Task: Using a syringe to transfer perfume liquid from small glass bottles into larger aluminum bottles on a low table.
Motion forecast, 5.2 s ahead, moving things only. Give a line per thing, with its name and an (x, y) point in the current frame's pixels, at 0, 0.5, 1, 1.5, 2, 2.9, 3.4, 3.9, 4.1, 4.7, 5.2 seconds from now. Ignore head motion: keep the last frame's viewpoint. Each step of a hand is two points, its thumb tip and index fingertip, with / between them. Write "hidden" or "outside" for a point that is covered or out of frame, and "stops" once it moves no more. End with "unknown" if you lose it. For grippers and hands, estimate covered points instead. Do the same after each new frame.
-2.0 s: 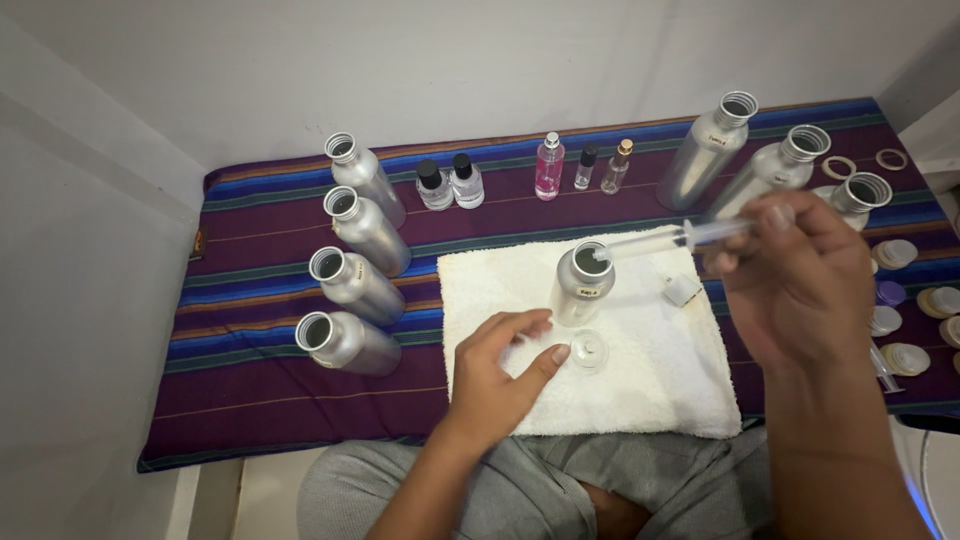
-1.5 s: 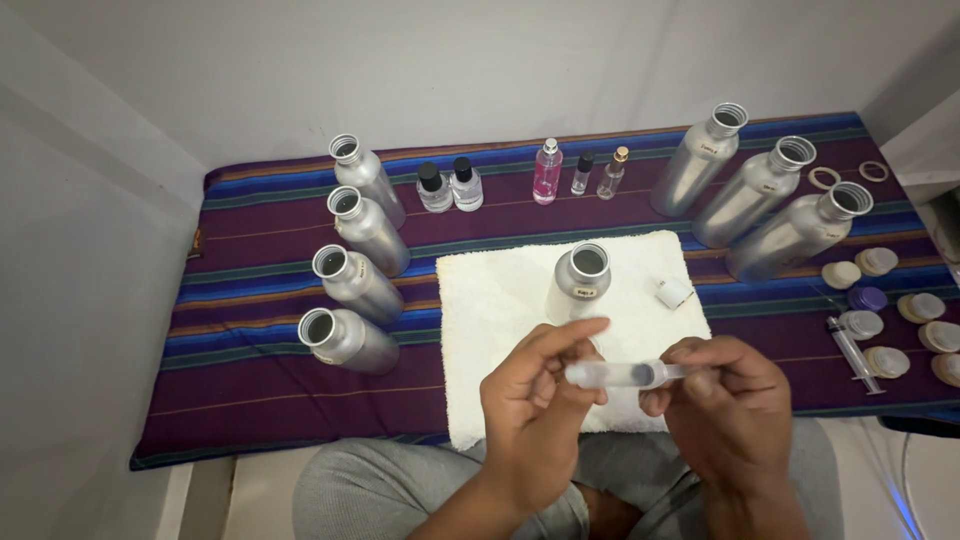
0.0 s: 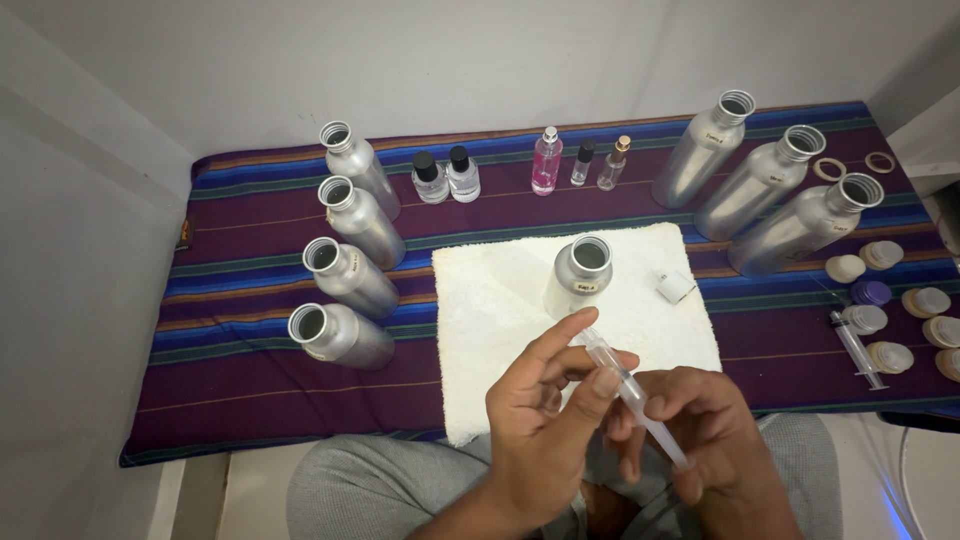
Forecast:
clear plastic syringe: (630, 393) (660, 357) (620, 305) (619, 313) (617, 321) (617, 321) (617, 321) (617, 321) (617, 321) (643, 343) (666, 361)
labeled aluminum bottle: (579, 276) (579, 276) (584, 281) (635, 320) (835, 311) (840, 301) stops
aluminum bottle with yellow label: (343, 336) (343, 336) (343, 336) (343, 336) (343, 336) (343, 336) (344, 340) (506, 330) (521, 329) (537, 337) (563, 350)
left hand: (608, 382)/(596, 310) (564, 348)/(567, 318) (609, 313)/(584, 248) (644, 356)/(631, 272) (564, 322)/(586, 300) (370, 347)/(273, 327) (389, 344)/(344, 319) (544, 343)/(496, 299) (556, 343)/(510, 299) (546, 356)/(516, 302) (558, 375)/(548, 318)
right hand: (695, 488)/(659, 416) (693, 428)/(689, 399) (637, 359)/(618, 319) (649, 386)/(686, 285) (830, 320)/(895, 279) unknown

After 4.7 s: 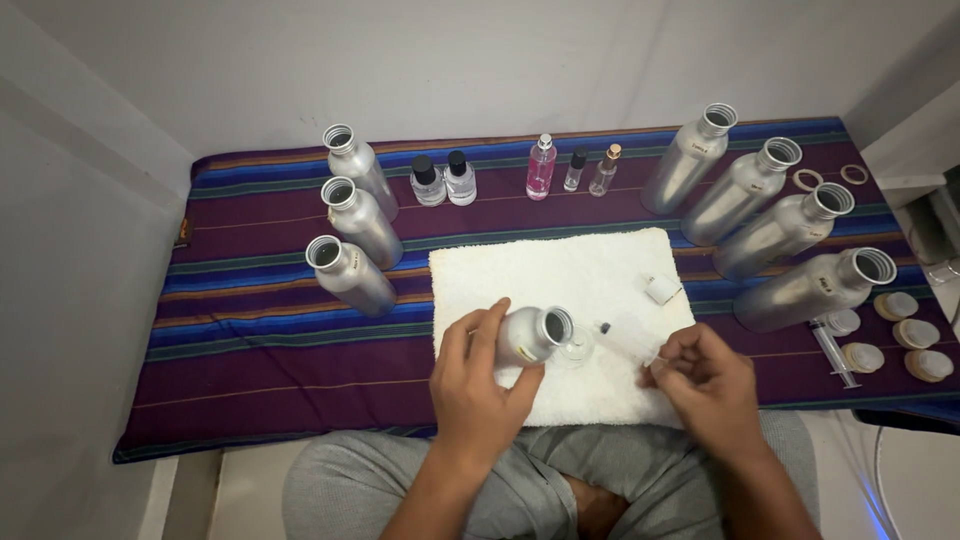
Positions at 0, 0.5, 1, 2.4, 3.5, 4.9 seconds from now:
clear plastic syringe: (627, 343) (648, 357) (605, 352) hidden (591, 290) (568, 319)
aluminum bottle with yellow label: (525, 336) (550, 349) (546, 351) (541, 353) (430, 347) (373, 334)
left hand: (534, 355)/(505, 302) (546, 374)/(536, 317) (545, 375)/(538, 320) (542, 375)/(535, 322) (466, 354)/(422, 316) (546, 310)/(567, 304)
right hand: (657, 371)/(663, 356) (700, 387)/(693, 366) (635, 372)/(618, 357) (689, 371)/(621, 352) (680, 311)/(672, 290) (631, 355)/(624, 336)

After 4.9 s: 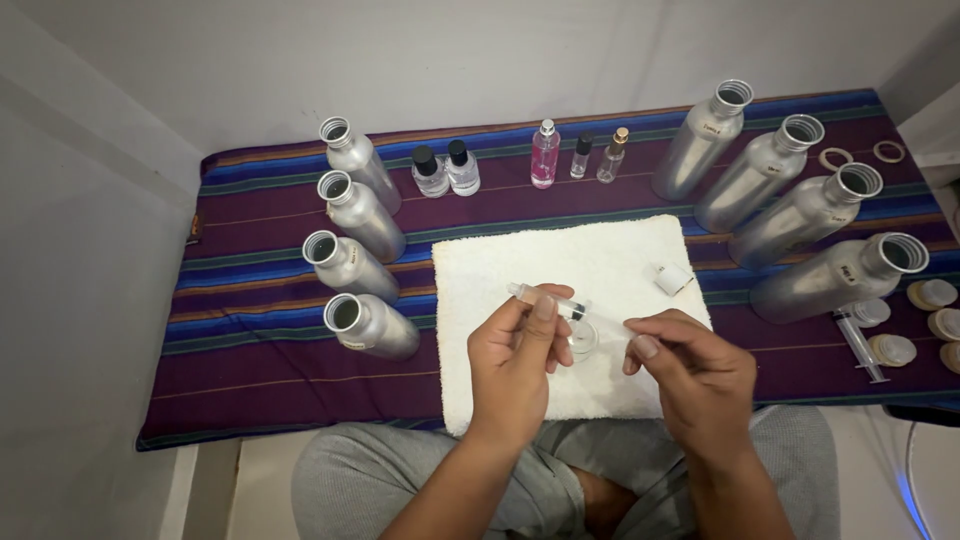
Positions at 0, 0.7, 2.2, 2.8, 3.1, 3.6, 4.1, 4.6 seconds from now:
clear plastic syringe: (573, 312) (594, 357) (671, 340) (645, 338) (646, 337) (642, 339) (634, 338) (625, 339)
small clear glass bottle: (581, 337) hidden (549, 330) stops
left hand: (548, 304)/(571, 297) (559, 321)/(597, 328) (567, 340)/(557, 297) (565, 340)/(558, 296) (559, 341)/(562, 298) stops
right hand: (638, 350)/(631, 330) (678, 442)/(599, 335) (801, 354)/(668, 321) (765, 339)/(635, 318) (765, 339)/(636, 318) (746, 336)/(636, 322) (716, 337)/(635, 325) (689, 336)/(632, 326)

